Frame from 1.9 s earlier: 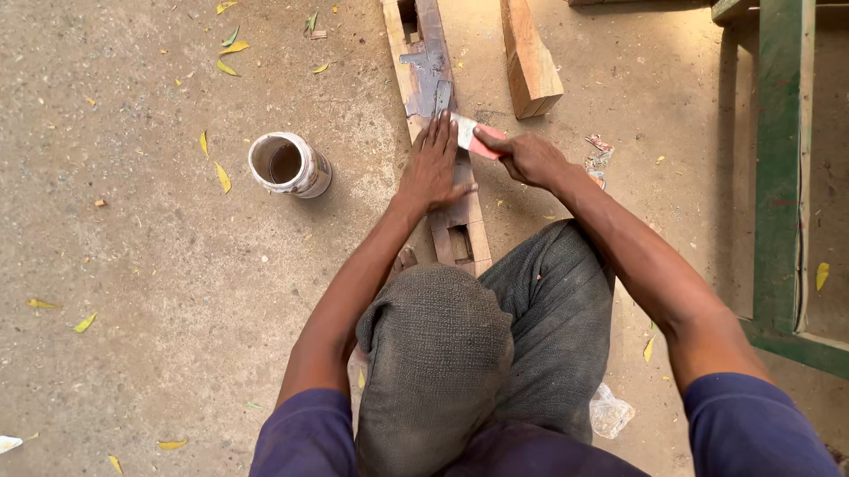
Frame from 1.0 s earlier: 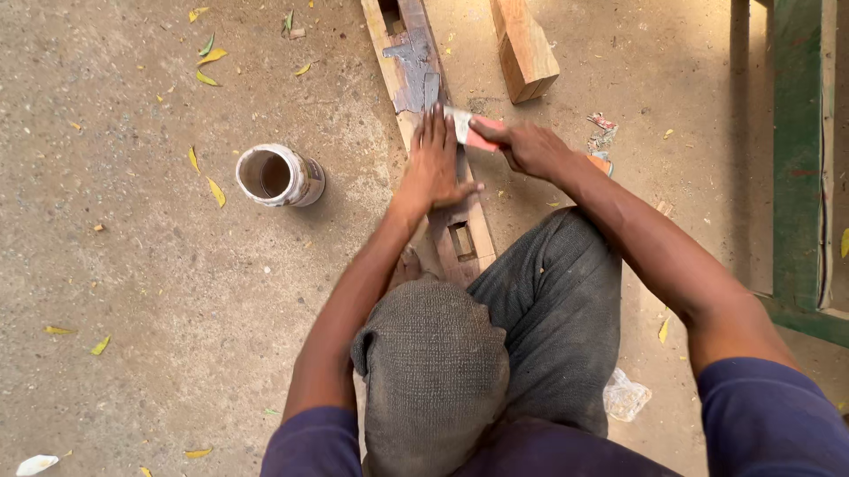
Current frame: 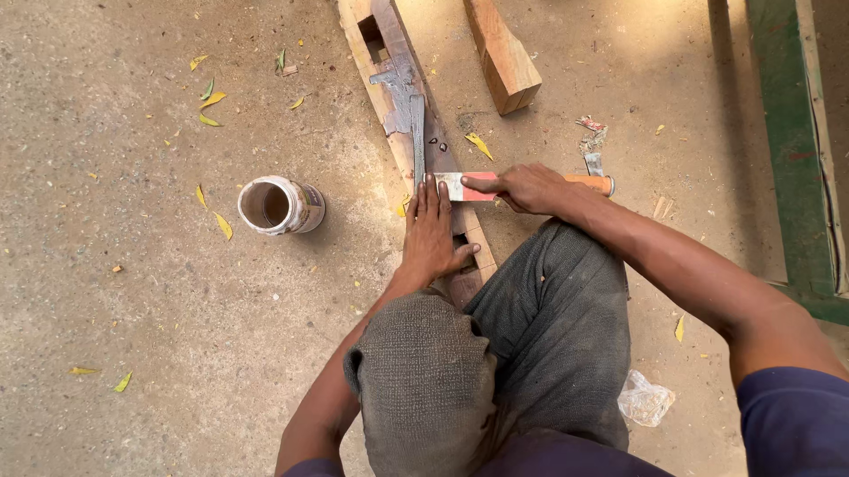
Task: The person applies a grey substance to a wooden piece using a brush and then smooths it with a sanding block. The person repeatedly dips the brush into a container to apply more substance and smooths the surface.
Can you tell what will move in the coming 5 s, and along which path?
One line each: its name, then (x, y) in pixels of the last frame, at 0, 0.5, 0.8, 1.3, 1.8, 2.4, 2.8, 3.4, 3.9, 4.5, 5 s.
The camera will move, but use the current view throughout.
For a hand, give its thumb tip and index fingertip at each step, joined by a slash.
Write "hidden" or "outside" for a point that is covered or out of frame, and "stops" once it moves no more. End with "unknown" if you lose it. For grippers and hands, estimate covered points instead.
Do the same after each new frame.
wide orange chisel with wooden handle: (511, 187) (507, 155) (512, 130) (508, 175) (506, 195) (511, 190) (514, 173) (502, 153) (498, 146) (528, 164) (518, 218)
left hand: (478, 234)/(435, 171) (475, 205)/(433, 141) (473, 185)/(436, 115) (479, 228)/(438, 163) (481, 244)/(436, 182) (481, 241)/(441, 179) (481, 220)/(451, 155) (477, 200)/(438, 136) (468, 187)/(434, 121) (429, 186)/(394, 144) (512, 142)/(487, 110)
right hand: (496, 181)/(463, 172) (493, 161)/(461, 146) (498, 138)/(465, 120) (499, 180)/(467, 162) (497, 195)/(464, 178) (498, 198)/(468, 176) (500, 183)/(473, 159) (496, 162)/(465, 141) (488, 154)/(459, 131) (513, 163)/(504, 131) (525, 200)/(502, 207)

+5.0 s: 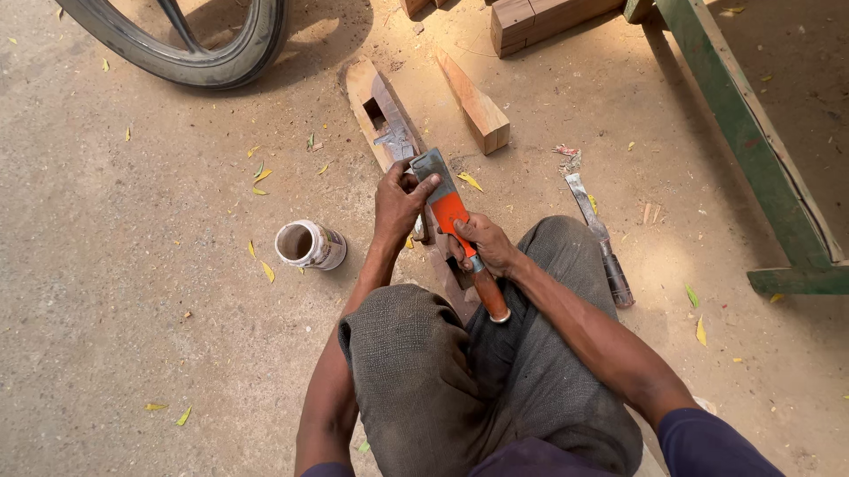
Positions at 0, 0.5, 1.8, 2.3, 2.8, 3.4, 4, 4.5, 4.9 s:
wide orange chisel with wooden handle: (462, 238) (464, 239) (469, 236) (462, 240) (414, 227) (439, 200) (455, 204) (449, 188) (453, 155)
left hand: (437, 179)/(420, 163) (427, 170)/(418, 166) (434, 172)/(425, 161) (407, 162)/(413, 190) (338, 183)/(348, 190) (427, 203)/(407, 176) (458, 209)/(441, 198) (450, 190)/(434, 181) (454, 164)/(441, 161)
right hand: (460, 222)/(450, 234) (459, 220)/(450, 230) (463, 222)/(453, 229) (454, 229)/(446, 234) (448, 267)/(449, 239) (475, 225)/(473, 200) (485, 195)/(484, 178) (481, 171)/(479, 156) (475, 144)/(480, 132)

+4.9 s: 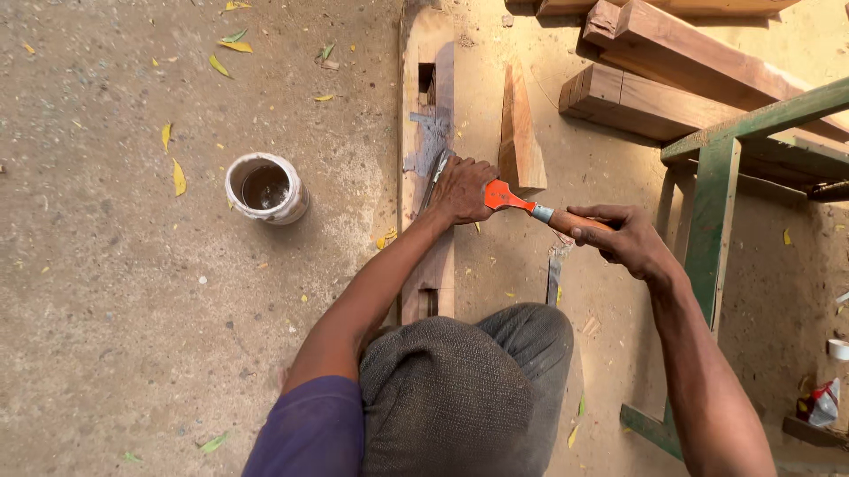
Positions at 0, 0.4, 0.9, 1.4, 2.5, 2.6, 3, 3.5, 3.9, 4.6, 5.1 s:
wide orange chisel with wooden handle: (517, 203) (507, 216) (500, 270) (494, 281) (484, 270) (485, 272) (498, 232) (503, 187) (508, 204) (521, 170) (530, 205)
left hand: (503, 205)/(486, 185) (483, 220)/(479, 199) (499, 249)/(475, 240) (501, 264)/(472, 250) (478, 287)/(474, 236) (477, 288)/(470, 240) (491, 244)/(482, 209) (499, 209)/(486, 175) (501, 226)/(482, 191) (515, 194)/(497, 165) (527, 232)/(510, 196)
right hand: (573, 232)/(570, 211) (571, 251)/(565, 222) (557, 305)/(557, 278) (538, 321)/(541, 293) (535, 311)/(536, 282) (537, 316)/(539, 287) (544, 276)/(546, 255) (558, 234)/(556, 214) (568, 243)/(564, 219) (580, 207)/(576, 187) (596, 243)/(591, 227)

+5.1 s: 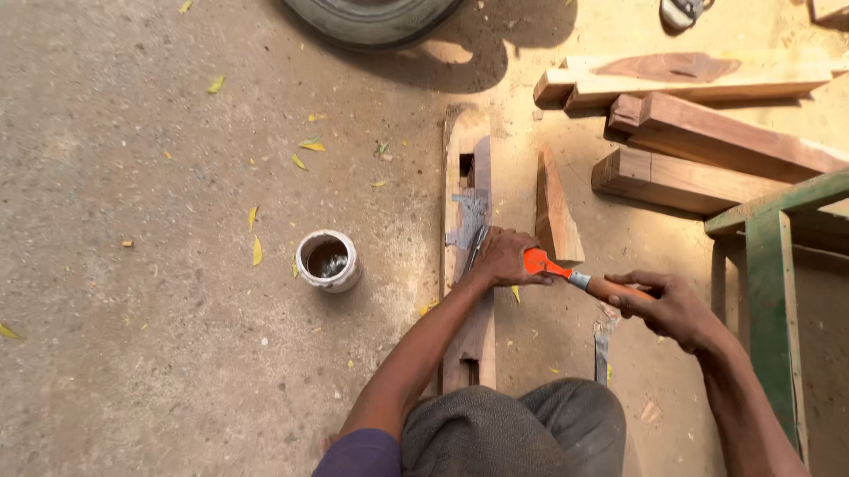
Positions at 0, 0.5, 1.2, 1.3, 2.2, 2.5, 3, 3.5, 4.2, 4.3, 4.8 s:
wide orange chisel with wooden handle: (554, 269) (527, 228) (523, 251) (510, 291) (515, 255) (507, 319) (519, 308) (520, 286) (518, 290) (526, 260) (521, 278)
left hand: (554, 293)/(537, 262) (522, 253)/(511, 223) (521, 272)/(507, 239) (509, 308)/(498, 272) (512, 267)/(504, 235) (505, 325)/(492, 293) (511, 307)/(500, 282) (512, 284)/(500, 267) (514, 299)/(496, 273) (518, 280)/(500, 257) (517, 296)/(497, 267)
right hand: (615, 299)/(611, 287) (586, 261)/(581, 252) (575, 277)/(571, 263) (566, 311)/(562, 288) (557, 295)/(559, 281) (551, 350)/(553, 323) (569, 331)/(567, 310) (574, 305)/(570, 285) (575, 307)/(569, 285) (580, 286)/(575, 267) (576, 302)/(571, 282)

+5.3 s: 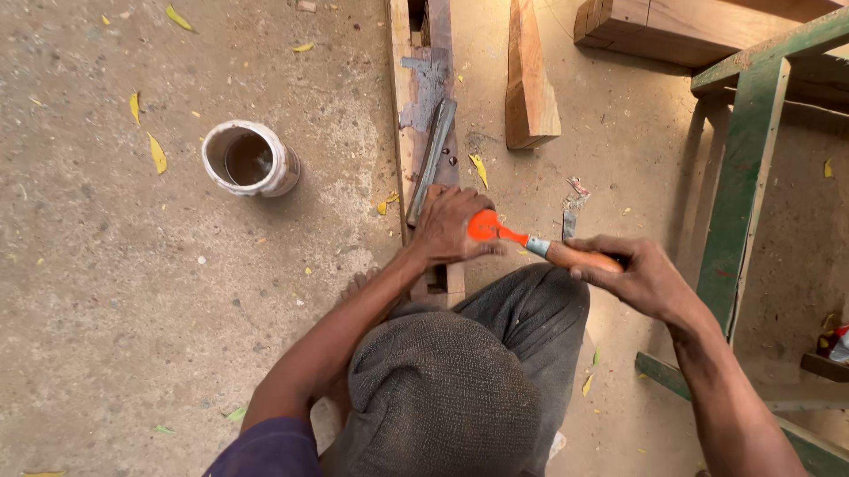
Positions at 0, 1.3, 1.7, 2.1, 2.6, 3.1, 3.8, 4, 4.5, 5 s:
wide orange chisel with wooden handle: (508, 235) (509, 171) (501, 216) (495, 241) (498, 225) (508, 186) (493, 237) (510, 163) (508, 164) (501, 162)
left hand: (501, 256)/(487, 207) (505, 203)/(488, 163) (498, 238)/(479, 196) (495, 253)/(475, 214) (499, 237)/(476, 204) (506, 212)/(483, 176) (494, 250)/(470, 211) (506, 192)/(481, 155) stops
right hand: (572, 267)/(567, 235) (561, 219)/(560, 200) (557, 256)/(555, 230) (552, 271)/(552, 242) (559, 255)/(554, 227) (562, 227)/(559, 205) (554, 267)/(551, 238) (567, 210)/(564, 186) (571, 206)/(568, 186) (567, 207)/(563, 179)

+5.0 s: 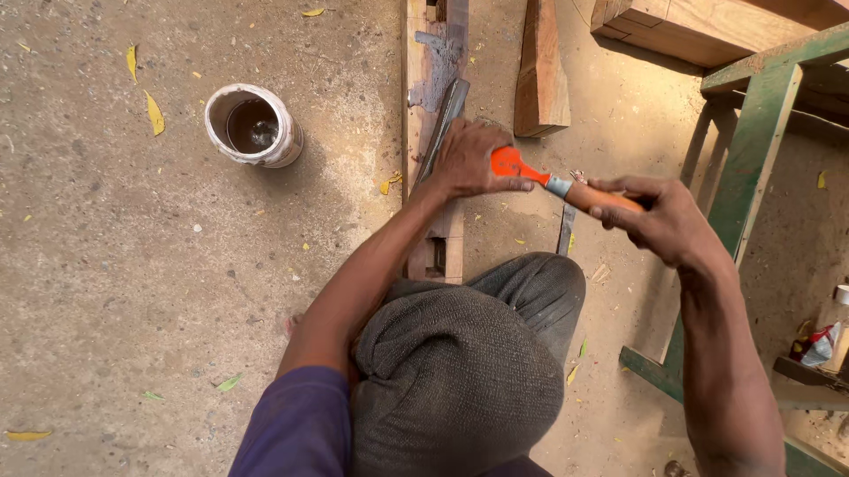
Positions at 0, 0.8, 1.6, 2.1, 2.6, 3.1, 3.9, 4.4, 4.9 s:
wide orange chisel with wooden handle: (531, 174) (363, 248) (326, 252) (426, 250) (460, 252) (488, 289) (480, 284) (481, 280) (474, 280)
small white open jar: (253, 127) (239, 213) (239, 215) (277, 206) stops
left hand: (528, 206)/(503, 167) (303, 180)/(190, 142) (298, 199)/(204, 168) (331, 176)/(308, 176) (437, 150)/(427, 163) (527, 204)/(497, 205) (517, 213)/(486, 225) (509, 205)/(484, 220) (489, 179)/(470, 208)
right hand: (596, 222)/(592, 195) (424, 303)/(425, 267) (383, 297)/(386, 268) (468, 315)/(468, 285) (460, 317)/(466, 284) (460, 324)/(476, 295) (455, 315)/(470, 288) stops

